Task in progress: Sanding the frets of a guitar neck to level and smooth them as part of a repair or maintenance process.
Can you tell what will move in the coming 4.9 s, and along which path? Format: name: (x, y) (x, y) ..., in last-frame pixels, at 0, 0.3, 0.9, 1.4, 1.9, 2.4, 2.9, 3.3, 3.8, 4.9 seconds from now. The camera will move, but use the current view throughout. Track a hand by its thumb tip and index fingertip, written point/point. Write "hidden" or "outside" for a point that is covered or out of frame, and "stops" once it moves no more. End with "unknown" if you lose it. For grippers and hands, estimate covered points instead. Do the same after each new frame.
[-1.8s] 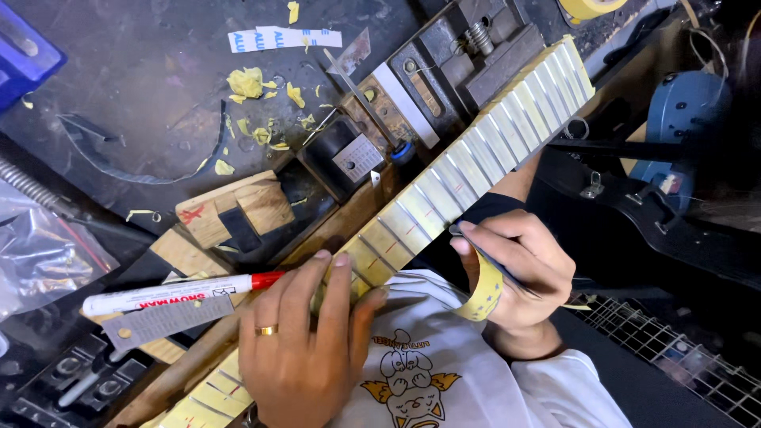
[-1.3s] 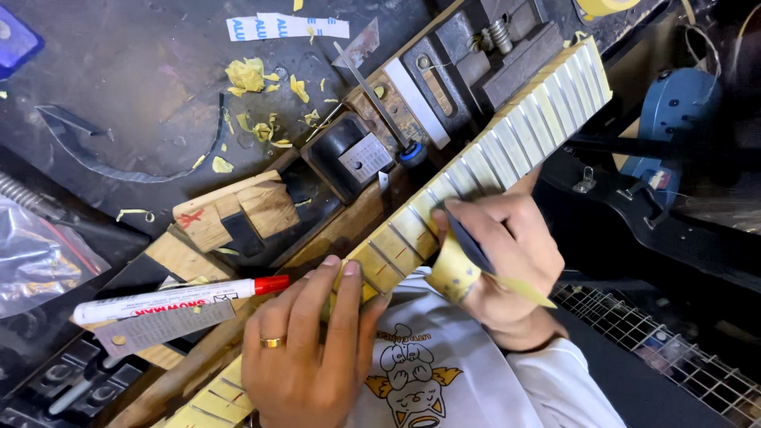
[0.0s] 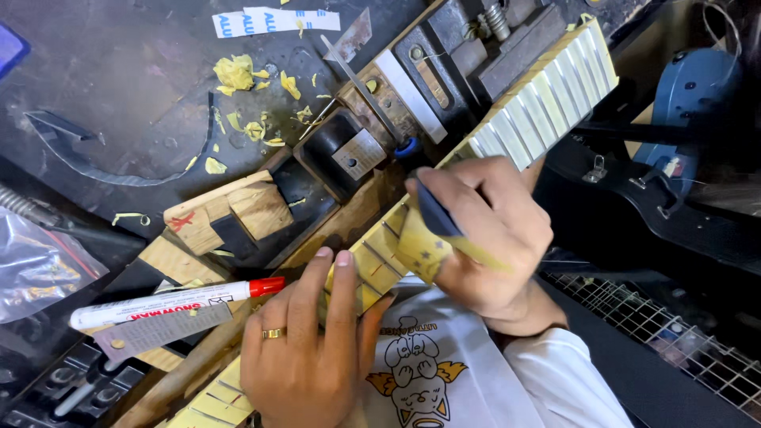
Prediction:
yellow-backed sandpaper strip: (435, 228) (491, 279) (483, 270) (484, 270) (484, 270) (487, 275) (485, 271) (455, 244) (460, 251) (427, 215)
right hand: (417, 209)/(427, 178) (455, 240)/(471, 225) (447, 237)/(467, 214) (449, 236)/(469, 214) (455, 235)/(472, 221) (458, 232)/(473, 222) (454, 238)/(471, 218) (427, 214)/(442, 189) (433, 224)/(449, 196) (404, 204)/(419, 169)

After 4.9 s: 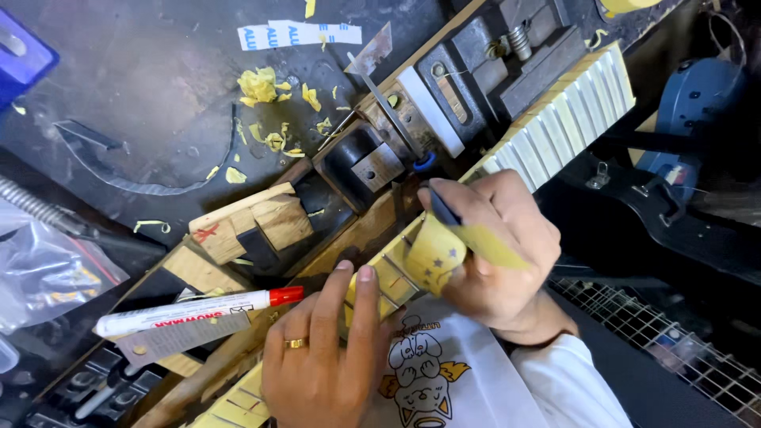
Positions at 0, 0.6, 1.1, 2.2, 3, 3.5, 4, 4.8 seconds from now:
yellow-backed sandpaper strip: (449, 235) (485, 279) (492, 282) (468, 260) (497, 287) (497, 281) (484, 272) (509, 280)
right hand: (427, 223)/(442, 189) (443, 247)/(467, 213) (463, 268)/(477, 227) (474, 256)/(462, 209) (465, 253)/(480, 235) (484, 262)/(475, 227) (456, 238)/(466, 218) (485, 251)/(500, 235)

